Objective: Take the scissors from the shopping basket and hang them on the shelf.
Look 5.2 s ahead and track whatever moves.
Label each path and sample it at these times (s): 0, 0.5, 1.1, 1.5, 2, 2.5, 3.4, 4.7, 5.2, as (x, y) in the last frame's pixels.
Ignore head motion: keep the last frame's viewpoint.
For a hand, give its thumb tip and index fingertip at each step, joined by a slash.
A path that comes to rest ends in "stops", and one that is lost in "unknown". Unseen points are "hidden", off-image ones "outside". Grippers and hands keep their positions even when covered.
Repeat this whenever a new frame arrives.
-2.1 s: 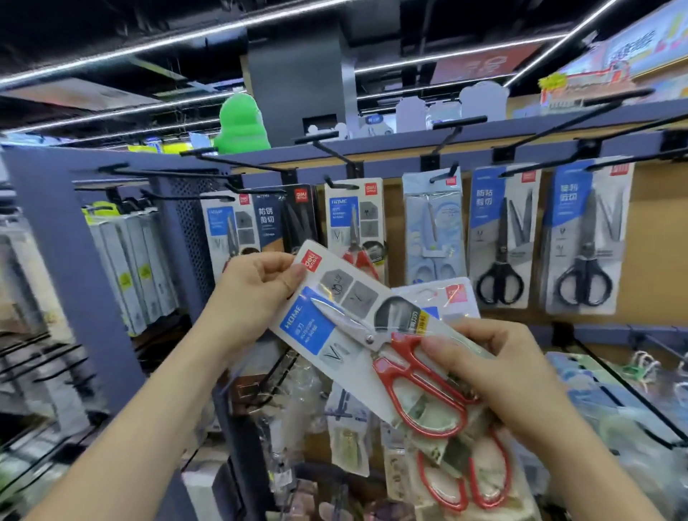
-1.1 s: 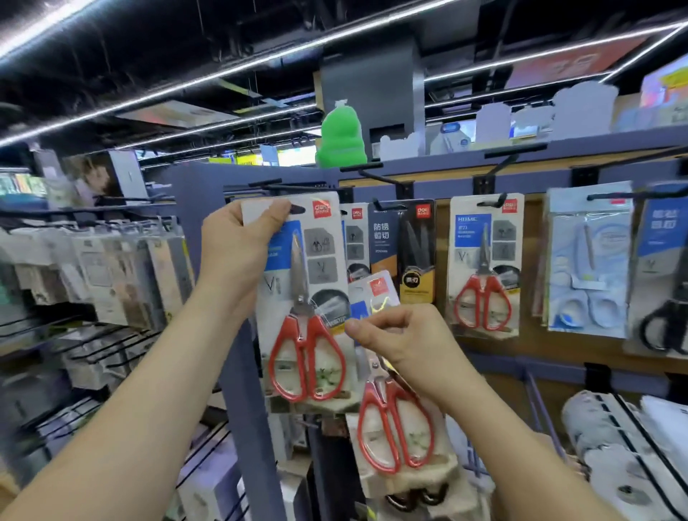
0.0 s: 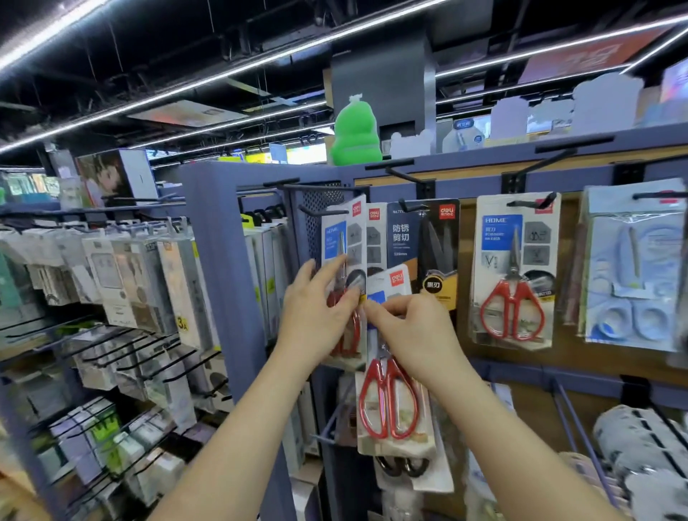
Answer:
red-handled scissors on white card: (346, 277) (392, 258) stops
red-handled scissors on white card: (389, 363) (451, 352) (413, 326) (385, 331) (314, 333) (323, 291) (343, 284) (580, 294) (542, 288)
black-handled scissors on blue and white card: (409, 464) (465, 467) (475, 409) (476, 449) (398, 459) (381, 419) (413, 390) (614, 437) (587, 414)
left hand: (356, 283)/(345, 245) (381, 290)/(380, 286) (387, 309)/(394, 313) (356, 326)/(361, 309) (285, 234)/(292, 233) (291, 192)/(303, 193) (303, 205)/(289, 191) (552, 184)/(554, 184) (512, 291)/(485, 223)
right hand: (365, 300)/(371, 332) (460, 312)/(471, 283) (494, 347)/(463, 341) (431, 367)/(431, 367) (353, 379)/(356, 393) (356, 337)/(377, 364) (391, 331)/(384, 334) (614, 353)/(617, 375) (586, 317)/(574, 330)

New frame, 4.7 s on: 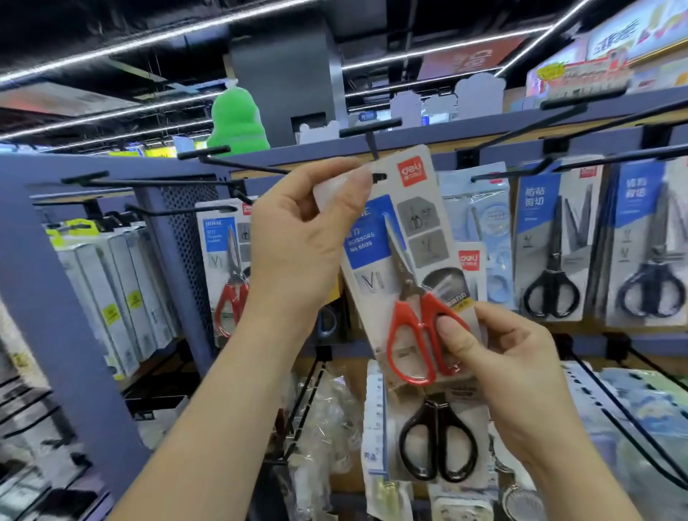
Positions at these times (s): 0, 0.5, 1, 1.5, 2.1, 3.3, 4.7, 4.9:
red-handled scissors on white card: (406, 274) (398, 270) (386, 258) (436, 280) (436, 280) (436, 280) hidden hidden
black-handled scissors on blue and white card: (439, 403) (433, 383) (505, 357) (443, 351) (522, 296) (615, 265) hidden hidden
left hand: (365, 169)/(369, 169) (374, 276)/(344, 211) (367, 258)/(350, 219) (420, 239)/(414, 229) (531, 199)/(553, 197) (588, 253)/(570, 187) outside outside
right hand: (439, 324)/(442, 344) (430, 293)/(421, 306) (535, 318)/(579, 266) (473, 330)/(444, 305) (575, 357)/(513, 377) (665, 295)/(643, 323) unknown

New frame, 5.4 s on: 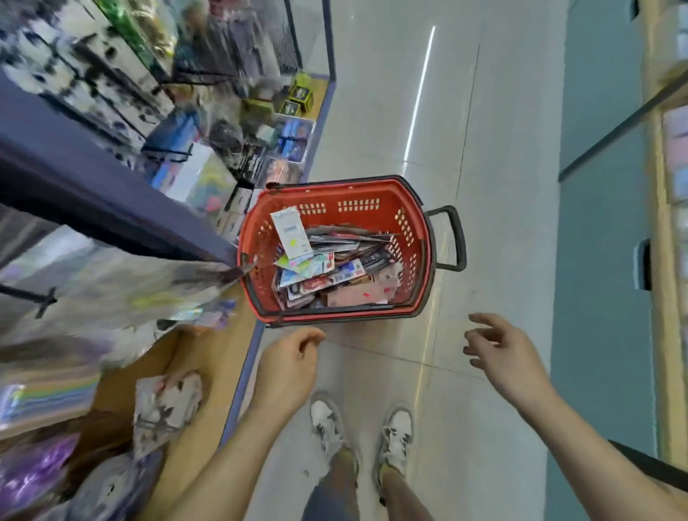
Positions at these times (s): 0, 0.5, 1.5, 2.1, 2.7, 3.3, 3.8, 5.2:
green children's scissors pack: (296, 263) (296, 263) (295, 205) (352, 236) (363, 207) (265, 162) outside hidden
light blue children's scissors pack: (298, 276) (298, 276) (310, 237) (327, 236) (338, 199) (255, 119) hidden hidden
red-handled scissors on white card: (333, 276) (333, 276) (358, 239) (312, 233) (317, 185) (341, 41) hidden hidden
navy scissors on dark card: (374, 261) (374, 261) (381, 224) (372, 222) (392, 189) (387, 29) hidden hidden
left hand: (309, 341)/(325, 336) (327, 269)/(323, 252) (301, 221)/(301, 212) (350, 262)/(353, 256) (339, 224)/(333, 229) (193, 156)/(198, 153) unknown
right hand: (472, 336)/(464, 319) (380, 261)/(388, 250) (379, 241)/(367, 223) (344, 237)/(344, 239) (351, 214)/(354, 206) (370, 102)/(354, 84) unknown

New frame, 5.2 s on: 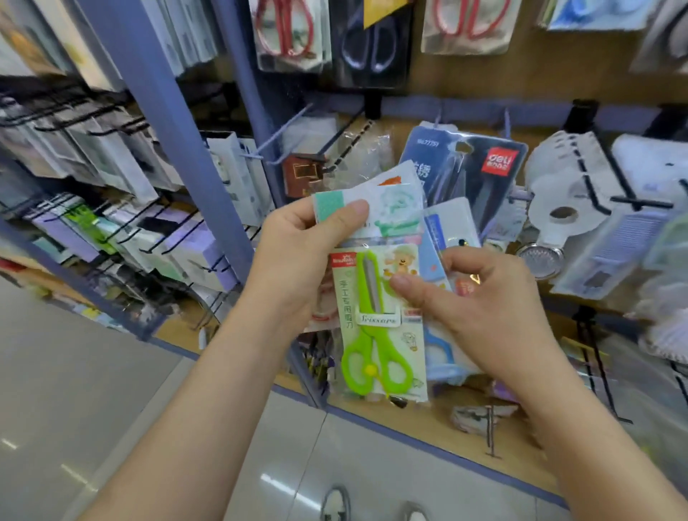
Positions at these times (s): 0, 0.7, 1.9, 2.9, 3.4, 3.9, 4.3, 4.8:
green children's scissors pack: (374, 295) outside outside outside outside stops
light blue children's scissors pack: (441, 312) (478, 86) outside outside outside outside outside outside
red-handled scissors on white card: (454, 231) outside outside outside outside outside outside outside
navy scissors on dark card: (462, 199) outside outside outside hidden outside outside outside
left hand: (366, 206)/(372, 212) outside outside outside outside unknown
right hand: (399, 281)/(400, 273) outside/(446, 19) outside outside outside outside outside outside

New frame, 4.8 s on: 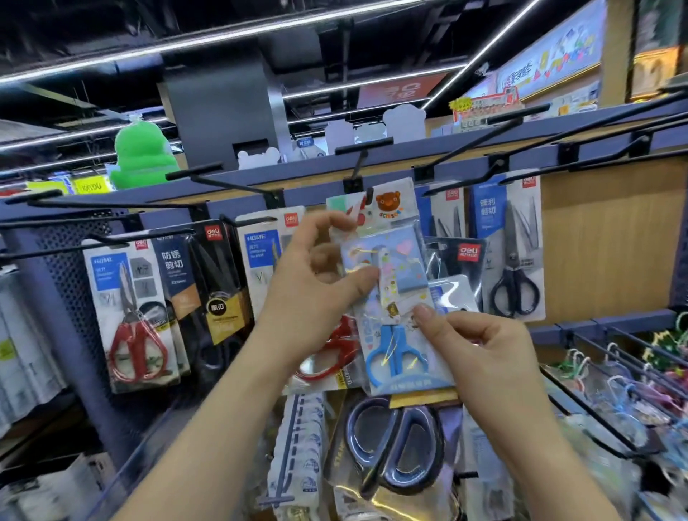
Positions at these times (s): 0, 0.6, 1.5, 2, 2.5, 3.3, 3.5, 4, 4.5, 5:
light blue children's scissors pack: (392, 288) (358, 264) (363, 261) stops
red-handled scissors on white card: (335, 354) (492, 321) (340, 355) (181, 408) (2, 363) (25, 338) (73, 324) (128, 307) (111, 300) (111, 300)
navy scissors on dark card: (409, 403) (524, 372) (442, 411) outside (120, 487) (90, 487) (140, 438) (218, 404) (198, 390) (133, 349)
left hand: (376, 263)/(354, 219) (352, 239)/(342, 199) (314, 328)/(320, 319) (115, 327)/(94, 298) outside (106, 347)/(34, 281) (130, 341)/(74, 275) (170, 327)/(126, 274) (130, 302)/(149, 288) (51, 242)/(55, 239)
right hand: (417, 305)/(411, 341) (526, 340)/(524, 319) (429, 365)/(415, 378) (245, 490)/(249, 496) (47, 446)/(114, 457) (38, 420)/(91, 451) (107, 403)/(106, 413) (206, 374)/(213, 326) (187, 378)/(195, 336) (177, 433)/(166, 421)

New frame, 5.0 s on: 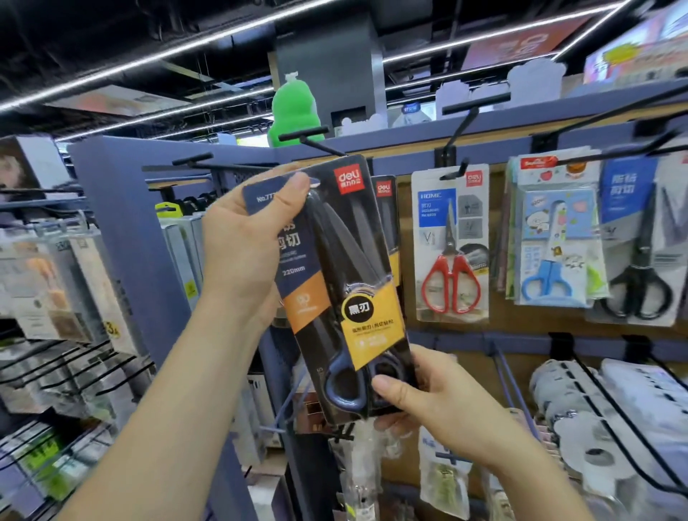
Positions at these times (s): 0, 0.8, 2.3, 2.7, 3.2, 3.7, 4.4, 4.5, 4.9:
red-handled scissors on white card: (451, 244) (451, 244) (432, 255) (458, 276) (450, 250) (466, 241) hidden hidden hidden
navy scissors on dark card: (335, 290) (369, 284) (360, 245) (360, 245) (360, 245) (360, 245) hidden hidden hidden
left hand: (305, 180)/(303, 177) (328, 223)/(320, 202) (432, 164)/(418, 124) (441, 159)/(450, 172) (432, 218)/(409, 172) (461, 272)/(470, 244) outside outside unknown
right hand: (374, 373)/(363, 360) (385, 353)/(377, 353) (442, 273)/(425, 260) (478, 277)/(463, 280) (486, 310)/(500, 280) (639, 407)/(619, 395) unknown

